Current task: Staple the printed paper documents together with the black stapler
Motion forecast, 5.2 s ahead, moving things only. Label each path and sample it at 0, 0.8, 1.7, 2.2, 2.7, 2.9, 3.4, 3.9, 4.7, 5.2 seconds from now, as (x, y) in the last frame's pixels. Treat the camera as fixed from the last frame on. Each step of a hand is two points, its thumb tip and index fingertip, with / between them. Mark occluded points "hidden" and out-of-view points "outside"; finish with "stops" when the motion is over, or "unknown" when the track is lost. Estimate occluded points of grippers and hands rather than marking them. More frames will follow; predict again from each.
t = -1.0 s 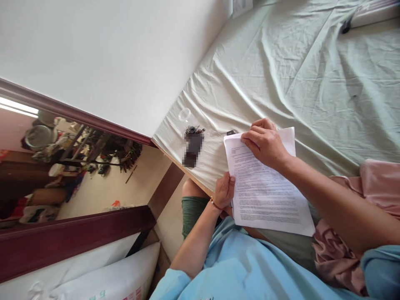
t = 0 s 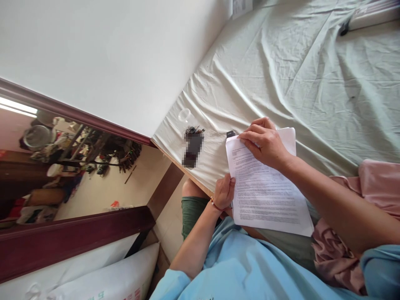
stack of printed paper documents: (267, 181) (268, 182) (269, 181) (270, 182) (267, 188) (266, 195) (260, 204) (261, 204) (271, 198) (272, 198)
black stapler: (231, 134) (231, 134) (231, 134) (231, 134) (231, 134) (231, 134) (231, 134) (231, 134) (231, 134) (231, 143)
left hand: (234, 180)/(234, 184) (234, 181)/(235, 186) (235, 181)/(237, 181) (235, 182)/(236, 185) (232, 180)/(235, 181) (233, 181)/(235, 184) (230, 189)/(229, 194) (233, 190)/(230, 198) (228, 164)/(233, 157) (230, 156)/(238, 152)
right hand: (241, 138)/(236, 142) (243, 139)/(237, 140) (244, 136)/(241, 141) (243, 136)/(236, 136) (243, 138)/(240, 145) (247, 140)/(248, 148) (242, 153)/(245, 159) (243, 153)/(247, 161) (248, 150)/(251, 157) (248, 149)/(252, 155)

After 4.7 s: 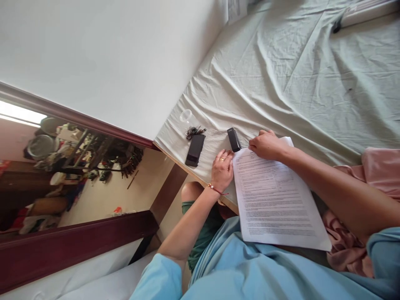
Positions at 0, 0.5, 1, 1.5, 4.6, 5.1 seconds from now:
stack of printed paper documents: (275, 193) (276, 192) (276, 193) (277, 196) (249, 164) (251, 165)
left hand: (231, 161)/(235, 154) (233, 153)/(240, 148) stops
right hand: (249, 146)/(253, 153) (249, 145)/(254, 152) (249, 145)/(253, 152) (248, 148)/(252, 155) (250, 139)/(250, 139) (248, 141)/(247, 141)

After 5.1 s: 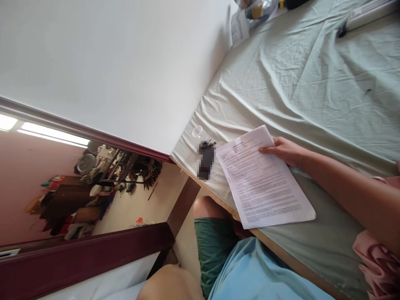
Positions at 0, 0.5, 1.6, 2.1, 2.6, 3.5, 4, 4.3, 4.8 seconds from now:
stack of printed paper documents: (262, 178) (262, 177) (260, 172) (259, 173) (261, 173) (259, 173) stops
right hand: (257, 153)/(257, 153) (256, 151)/(258, 152) (258, 149)/(260, 147) (258, 149)/(260, 148) (258, 148)/(259, 150) (258, 148)/(260, 151) (259, 147)/(260, 148) (260, 144)/(261, 149) (261, 142)/(261, 145)

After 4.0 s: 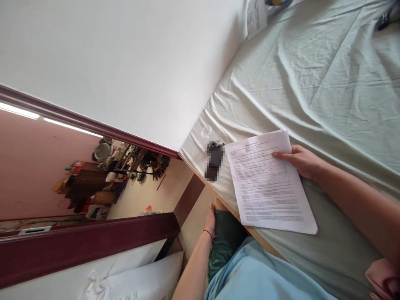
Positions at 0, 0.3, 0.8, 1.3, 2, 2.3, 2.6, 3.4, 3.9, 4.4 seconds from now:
right hand: (270, 156)/(271, 156) (271, 153)/(272, 157) (273, 152)/(272, 153) (273, 148)/(272, 152) (288, 135)/(291, 136) (288, 135)/(292, 136) (292, 131)/(295, 133) (292, 135)/(294, 137) stops

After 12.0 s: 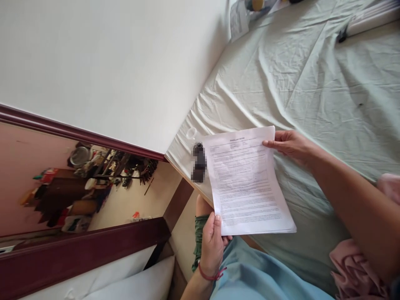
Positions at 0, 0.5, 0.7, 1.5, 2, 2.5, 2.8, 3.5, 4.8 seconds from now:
stack of printed paper documents: (247, 181) (252, 190) (253, 187) (260, 186) (266, 193) (282, 200) (285, 200) (278, 212) (281, 215)
left hand: (221, 212)/(225, 221) (222, 213)/(225, 218) (224, 213)/(228, 217) (219, 170)/(224, 168) (225, 172)/(231, 173) (239, 172)/(244, 170) (238, 170)/(244, 169) (234, 176)/(240, 180) (241, 179)/(241, 188)
right hand: (261, 141)/(263, 144) (264, 148)/(274, 156) (255, 150)/(263, 155) (253, 154)/(251, 150) (265, 143)/(260, 130) (247, 151)/(246, 157) (248, 151)/(247, 157) (259, 152)/(261, 158) (271, 158)/(275, 164)

